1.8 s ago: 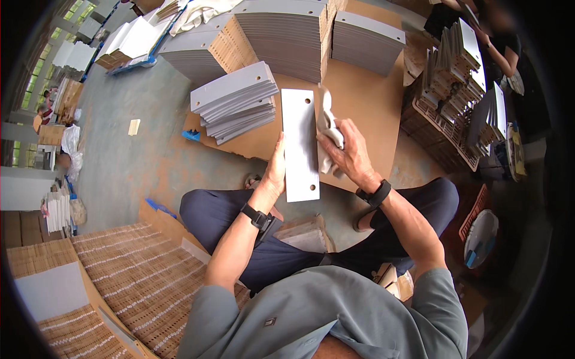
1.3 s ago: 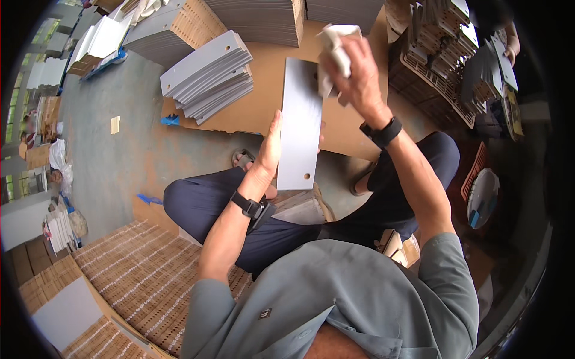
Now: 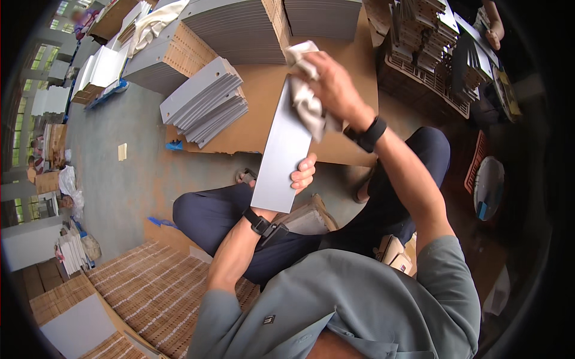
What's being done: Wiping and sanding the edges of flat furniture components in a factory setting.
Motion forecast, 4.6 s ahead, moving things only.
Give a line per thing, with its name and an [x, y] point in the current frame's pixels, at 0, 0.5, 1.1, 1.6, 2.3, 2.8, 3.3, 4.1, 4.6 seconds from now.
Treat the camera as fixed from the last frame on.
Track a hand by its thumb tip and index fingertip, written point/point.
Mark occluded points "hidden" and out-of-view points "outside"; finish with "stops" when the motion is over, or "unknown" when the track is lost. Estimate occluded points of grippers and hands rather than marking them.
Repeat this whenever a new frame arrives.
grey panel with two holes: [283, 148] [269, 133] [171, 156] [113, 326] [136, 354] stops
white wiping cloth: [307, 90] [306, 95] [287, 163] [268, 162] [278, 152] [408, 103] [423, 247] hidden hidden
taped cardboard box: [307, 218] [307, 218] [307, 218] [307, 218] [307, 218] [307, 218] [307, 218] [309, 214] [305, 202]
left hand: [284, 149]/[319, 147] [274, 130]/[297, 122] [167, 145]/[179, 132] [104, 331]/[109, 325] [115, 278]/[101, 268] [288, 220]/[286, 198] [281, 238]/[283, 218] [287, 245]/[286, 224] [296, 250]/[297, 224]
right hand: [299, 80]/[298, 64] [296, 85]/[297, 69] [287, 172]/[277, 158] [270, 169]/[256, 162] [277, 159]/[265, 147] [425, 75]/[421, 66] [413, 244]/[424, 221] [397, 232]/[395, 229] [395, 227]/[390, 227]

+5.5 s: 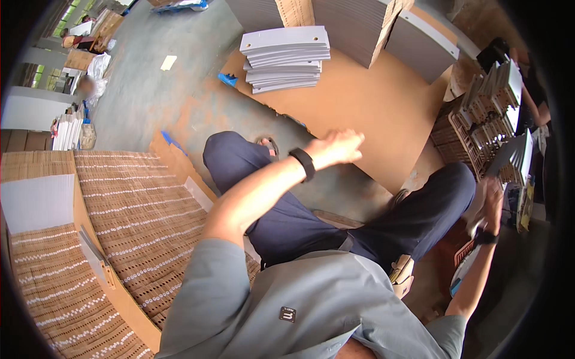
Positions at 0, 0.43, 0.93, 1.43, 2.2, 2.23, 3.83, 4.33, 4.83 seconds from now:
white wiping cloth: [477, 208] [434, 126] [382, 125] [379, 147] [339, 131] [341, 132] [400, 122] [394, 104] [382, 70]
grey panel with two holes: [284, 38] [284, 38] [285, 41] [366, 106] [357, 102] [365, 105] [341, 96] [319, 97] [360, 120]
left hand: [360, 156]/[356, 142] [279, 54]/[268, 25] [274, 59]/[273, 31] [367, 124]/[350, 99] [336, 112]/[361, 117] [337, 119]/[362, 120] [317, 90]/[350, 95] [320, 101]/[332, 97] [361, 128]/[384, 133]
right hand: [489, 193]/[489, 182] [450, 88]/[442, 88] [388, 93]/[383, 96] [378, 106]/[372, 109] [367, 138]/[363, 103] [360, 146]/[354, 112] [403, 134]/[398, 110] [400, 126]/[398, 98] [381, 75]/[384, 61]

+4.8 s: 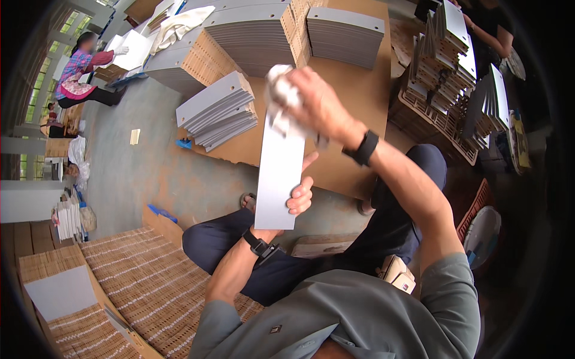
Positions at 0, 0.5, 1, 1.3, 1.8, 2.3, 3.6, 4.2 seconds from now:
white wiping cloth: [286, 101] [320, 86] [282, 200] [310, 196] [319, 117] [317, 202] [347, 172] [347, 172]
grey panel with two holes: [280, 162] [272, 156] [240, 153] [225, 159] [251, 136] [239, 130] [305, 117] [379, 143]
left hand: [286, 167]/[313, 160] [277, 162]/[308, 153] [254, 153]/[269, 134] [232, 151]/[255, 130] [239, 139]/[243, 128] [229, 132]/[235, 123] [277, 125]/[294, 108] [375, 136]/[397, 126]
right hand: [285, 107]/[284, 90] [309, 65]/[311, 59] [298, 221]/[281, 211] [314, 211]/[299, 197] [310, 115]/[312, 96] [312, 217]/[302, 214] [330, 166]/[318, 156] [467, 227]/[465, 220]

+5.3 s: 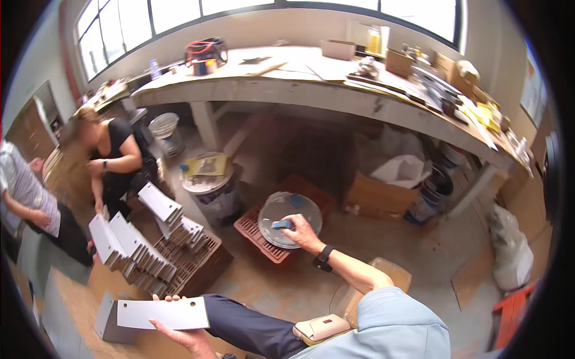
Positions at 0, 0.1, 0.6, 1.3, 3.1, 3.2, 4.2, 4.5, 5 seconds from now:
grey panel with two holes: [163, 314] [174, 290] [186, 288] [178, 299] [179, 295] [179, 295] [181, 292] [174, 300] [146, 358]
blue sanding block: [282, 224] [292, 234] [276, 270] [247, 301] [246, 299] [247, 299] [316, 221] [294, 215] hidden
left hand: [149, 319]/[155, 295] [159, 296]/[168, 275] [171, 290]/[184, 267] [171, 305]/[173, 278] [174, 300]/[176, 275] [174, 300]/[176, 275] [178, 300]/[182, 271] [173, 316]/[187, 283] outside/[158, 341]
right hand: [284, 232]/[284, 222] [290, 242]/[292, 229] [283, 275]/[284, 261] [255, 305]/[253, 294] [252, 304]/[250, 293] [253, 304]/[250, 293] [314, 221]/[318, 213] [291, 218]/[291, 210] [199, 269]/[192, 263]

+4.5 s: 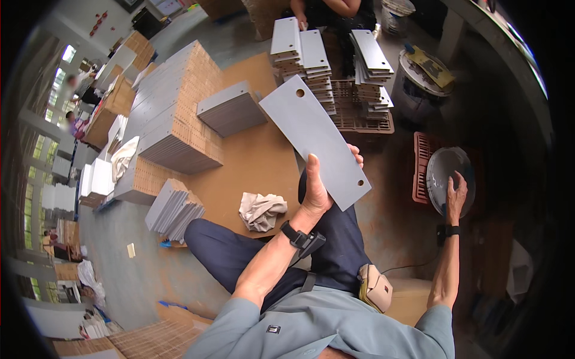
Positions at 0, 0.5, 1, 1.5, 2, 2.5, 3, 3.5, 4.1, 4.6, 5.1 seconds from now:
white wiping cloth: [261, 211] [261, 211] [261, 211] [261, 211] [264, 208] [255, 219] [265, 209] [251, 202] [216, 192] [231, 189] [223, 219]
grey panel with two holes: [315, 142] [225, 173] [178, 209] [153, 238] [124, 350] outside outside stops
grey panel with two holes: [160, 203] [160, 203] [160, 203] [160, 203] [160, 203] [160, 203] [160, 203] [166, 200] [205, 202] [222, 205] [199, 192]
left hand: [306, 155]/[346, 138] [209, 192]/[260, 165] [162, 216]/[187, 190] [141, 241]/[159, 218] [112, 356]/[119, 354] outside [163, 286]/[139, 273] [171, 214]/[161, 196] [213, 200]/[201, 196] [202, 198]/[225, 187] [195, 200]/[215, 183]
right hand: [452, 180]/[457, 173] [372, 137]/[369, 126] [233, 145]/[233, 135] [224, 192]/[219, 178] [268, 220]/[254, 206] [272, 224]/[260, 213] [277, 222]/[259, 205] [256, 205]/[248, 195] [211, 190]/[214, 178] [228, 188]/[230, 174] [245, 227]/[224, 226]

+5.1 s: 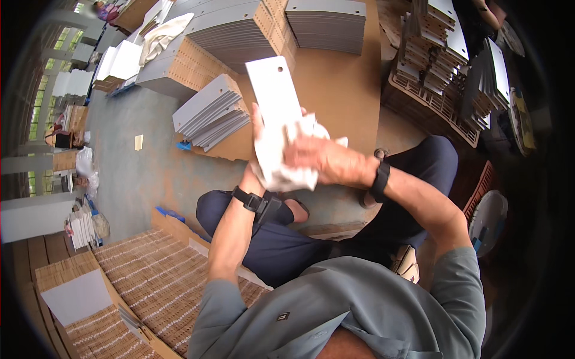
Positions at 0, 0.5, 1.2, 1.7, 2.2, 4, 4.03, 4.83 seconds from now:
white wiping cloth: [289, 154] [337, 150] [338, 185] [339, 111] [296, 127] [315, 91] [317, 92] [376, 68]
grey panel with two holes: [279, 112] [255, 120] [246, 105] [257, 108] [261, 96] [305, 160] [304, 161] [308, 155]
left hand: [270, 122]/[299, 105] [220, 111]/[264, 96] [204, 103]/[249, 77] [217, 105]/[262, 82] [227, 97]/[261, 79] [299, 150]/[324, 163] [298, 148]/[326, 160] [279, 144]/[326, 149]
right hand: [312, 173]/[292, 165] [345, 153]/[330, 141] [328, 198]/[317, 195] [351, 132]/[343, 111] [315, 163]/[297, 147] [300, 101]/[305, 74] [301, 99]/[306, 74] [364, 59]/[372, 46]

